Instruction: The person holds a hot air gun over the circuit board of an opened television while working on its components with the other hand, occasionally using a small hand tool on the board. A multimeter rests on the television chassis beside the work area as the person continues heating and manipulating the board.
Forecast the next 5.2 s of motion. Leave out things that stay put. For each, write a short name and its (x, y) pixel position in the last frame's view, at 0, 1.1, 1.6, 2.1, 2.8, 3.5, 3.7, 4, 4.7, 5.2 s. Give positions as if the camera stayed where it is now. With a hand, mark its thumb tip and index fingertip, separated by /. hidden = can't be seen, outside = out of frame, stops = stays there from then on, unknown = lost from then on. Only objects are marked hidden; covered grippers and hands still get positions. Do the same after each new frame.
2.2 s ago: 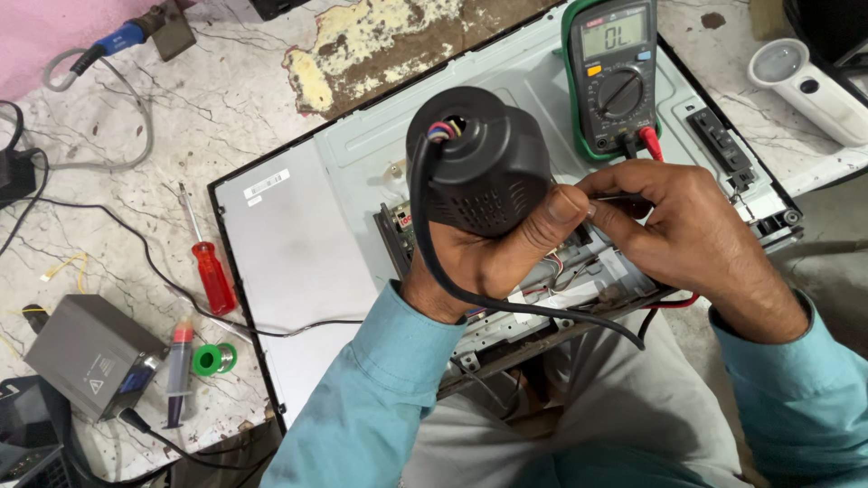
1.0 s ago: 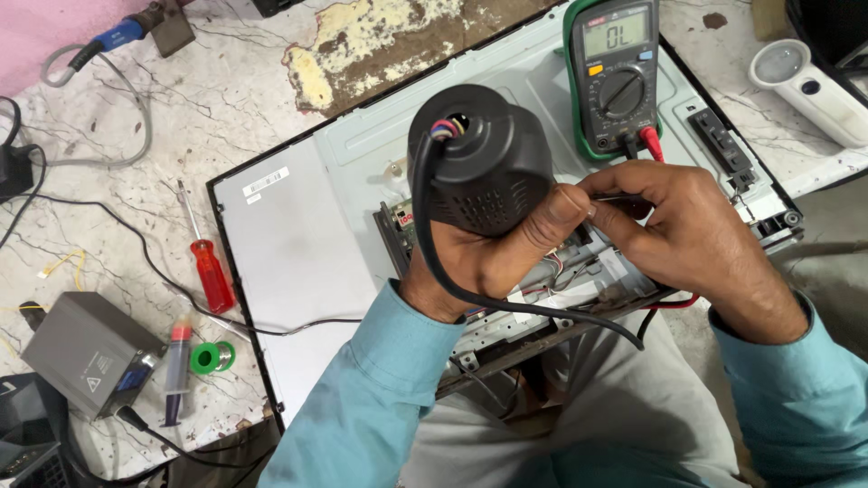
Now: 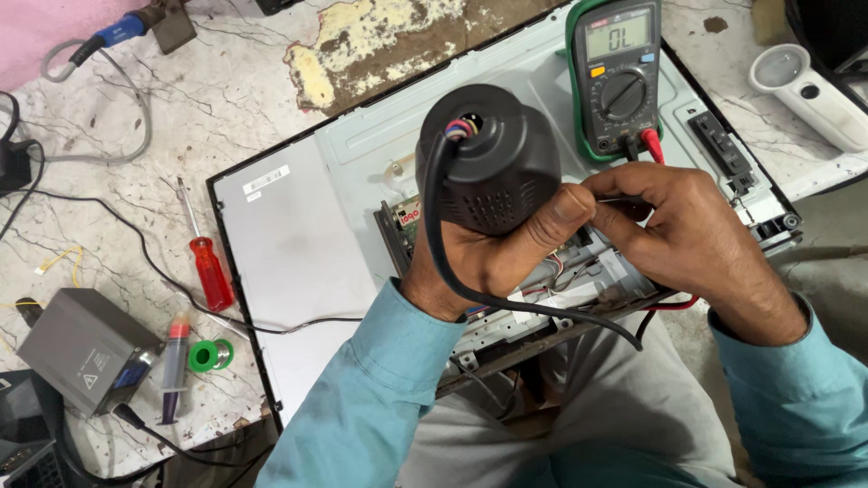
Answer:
left hand: (585, 204)/(565, 211) (585, 208)/(564, 199) (586, 207)/(565, 198) (586, 209)/(565, 196) stops

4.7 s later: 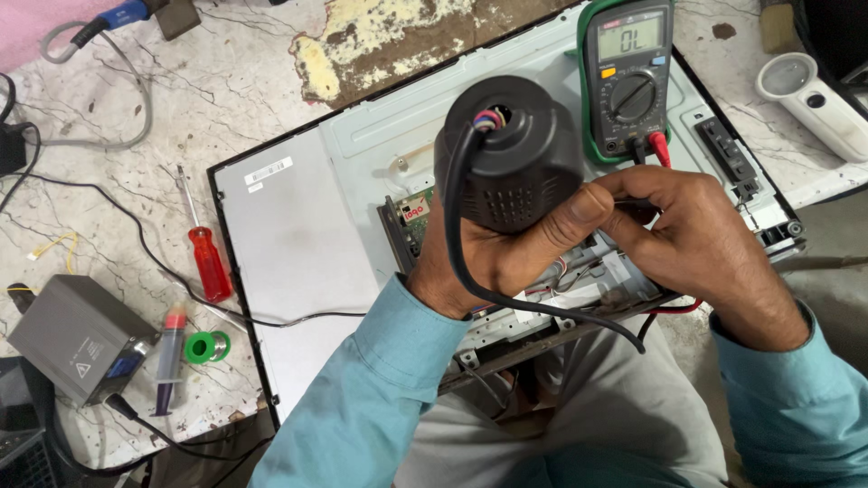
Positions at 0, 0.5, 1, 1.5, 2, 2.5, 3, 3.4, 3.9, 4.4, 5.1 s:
left hand: (598, 209)/(569, 193) (601, 210)/(572, 189) (600, 207)/(574, 188) (602, 210)/(574, 189) (603, 209)/(575, 187) (601, 209)/(572, 184) (604, 210)/(574, 182) (599, 209)/(573, 185) (613, 206)/(577, 183) (605, 209)/(576, 182) (610, 205)/(573, 174)

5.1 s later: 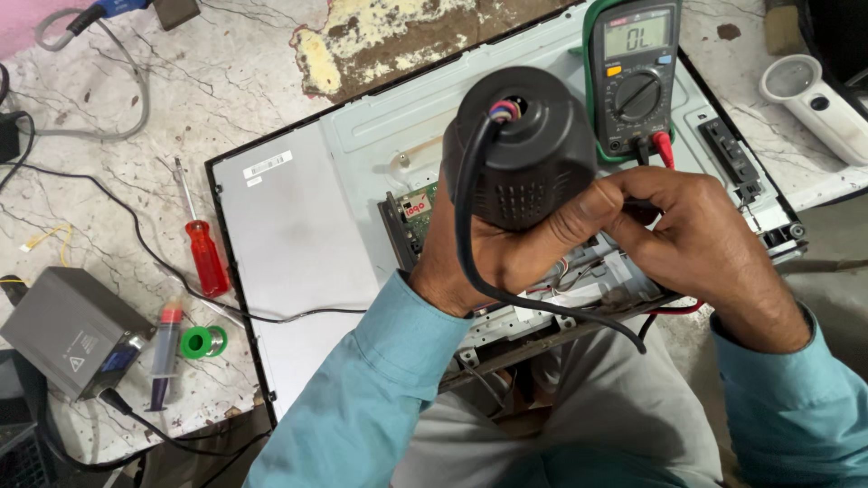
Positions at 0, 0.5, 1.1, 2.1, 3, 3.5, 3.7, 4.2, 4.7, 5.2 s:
black hot air gun: (521, 155) (525, 156) (528, 157) (530, 155) (447, 144) (462, 136) (452, 138) (460, 144) stops
metal tweezers: (639, 202) (640, 203) (642, 202) (644, 203) (570, 208) stops
left hand: (617, 204)/(579, 172) (627, 206)/(581, 177) (632, 205)/(590, 173) (630, 204)/(585, 169) (555, 185)/(526, 199) (568, 178)/(536, 192) (562, 182)/(534, 201) (568, 190)/(539, 199) (576, 192)/(545, 202) (576, 192)/(544, 206)
right hand: (603, 213)/(593, 195) (601, 211)/(594, 197) (602, 211)/(598, 205) (607, 212)/(599, 206) (576, 216)/(569, 199) stops

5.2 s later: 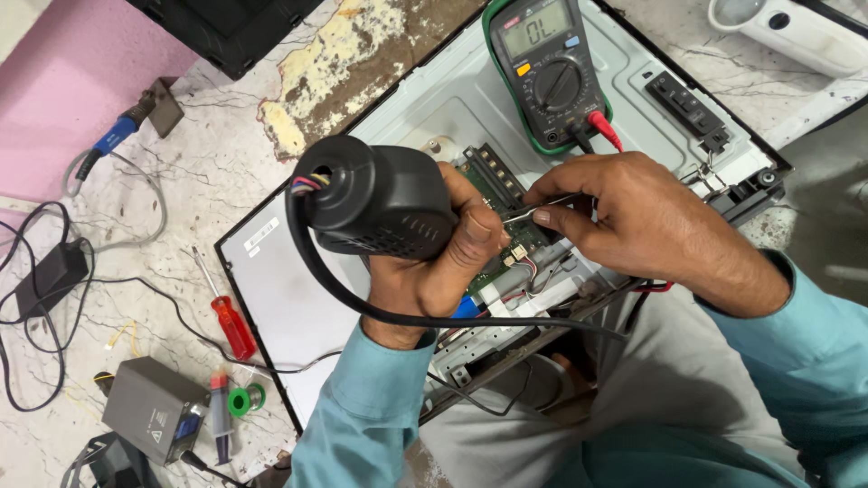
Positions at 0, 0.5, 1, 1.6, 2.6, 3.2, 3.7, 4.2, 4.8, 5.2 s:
black hot air gun: (384, 199) (384, 200) (384, 199) (385, 200) (389, 199) (392, 197) (396, 196) stops
metal tweezers: (537, 210) (537, 211) (543, 214) (543, 216) (541, 235) stops
right hand: (541, 220)/(535, 204) (541, 220)/(535, 204) (542, 230)/(538, 211) (543, 237)/(538, 214) (537, 248)/(539, 228) (542, 255)/(538, 234) (546, 255)/(538, 234) (548, 252)/(542, 238) (546, 250)/(544, 238) (544, 254)/(539, 234)

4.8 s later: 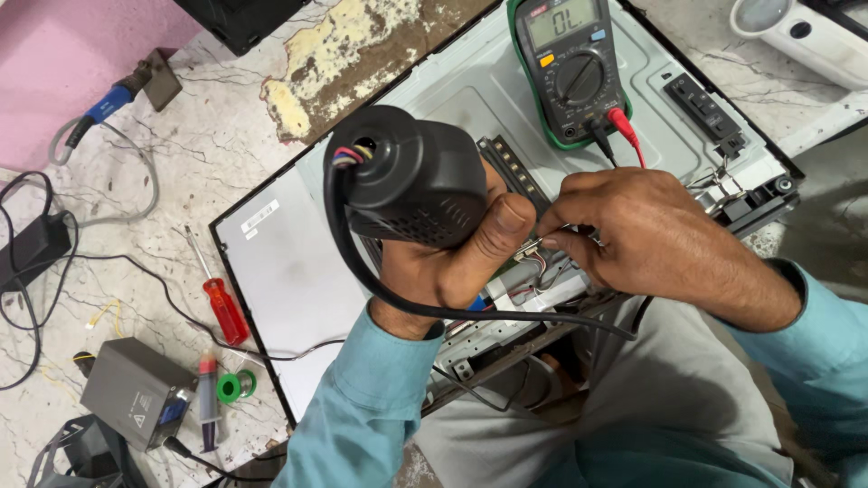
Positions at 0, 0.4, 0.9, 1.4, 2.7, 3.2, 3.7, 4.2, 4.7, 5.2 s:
black hot air gun: (415, 179) (418, 179) (416, 179) (415, 180) (450, 166) (508, 137) (520, 134) (548, 126) (547, 136) (570, 125)
metal tweezers: (551, 235) (551, 234) (551, 233) (552, 229) (575, 220) (607, 267) (644, 321) (696, 383) (612, 333) (613, 337)
left hand: (523, 212)/(499, 221) (527, 213)/(498, 227) (525, 214)/(496, 225) (525, 211)/(499, 227) (546, 213)/(529, 198) (585, 208)/(561, 167) (600, 199)/(572, 180) (597, 210)/(590, 167) (591, 214)/(592, 179) (618, 193)/(578, 175)
right hand: (553, 247)/(552, 235) (551, 251)/(546, 230) (546, 252)/(546, 232) (546, 250)/(547, 226) (566, 239)/(554, 216) (606, 178)/(602, 167) (666, 334)/(656, 296) (720, 390)/(707, 375) (648, 352)/(636, 322) (642, 351)/(634, 322)

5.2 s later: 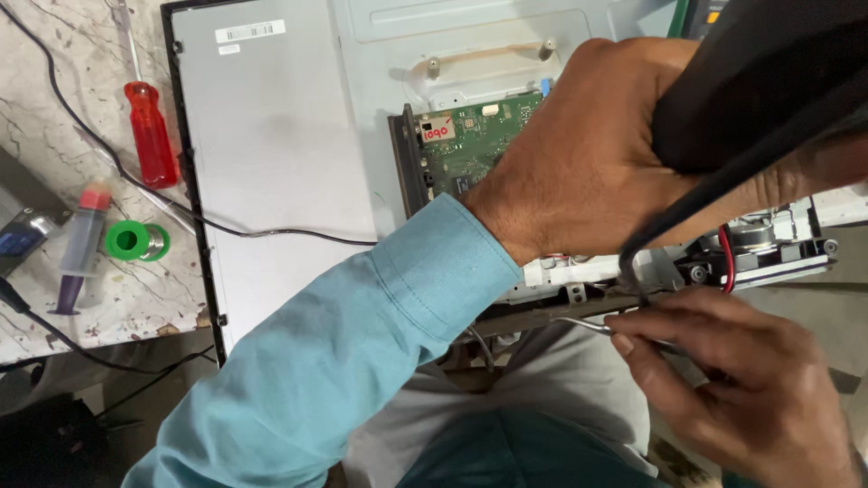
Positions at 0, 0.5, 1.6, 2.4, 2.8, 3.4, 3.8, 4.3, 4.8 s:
black hot air gun: (770, 87) (768, 85) (767, 138) (764, 141) (756, 131) (757, 47) (760, 45) (771, 45) (783, 46)
metal tweezers: (602, 329) (581, 303) (567, 308) (575, 315) (579, 319) (689, 297) (668, 227) hidden hidden
left hand: (797, 184)/(717, 152) (809, 185)/(744, 128) (797, 215)/(791, 152) (781, 208)/(759, 174) (769, 211)/(759, 149) (815, 170)/(757, 155) (806, 176)/(739, 167) (797, 188)/(703, 179) (831, 180)/(729, 175)
right hand: (628, 351)/(628, 322) (643, 347)/(607, 307) (640, 333)/(594, 304) (642, 333)/(602, 293) (632, 337)/(612, 312) (730, 319)/(713, 292) (681, 233)/(676, 220) (644, 223)/(638, 214) (636, 224)/(630, 205)

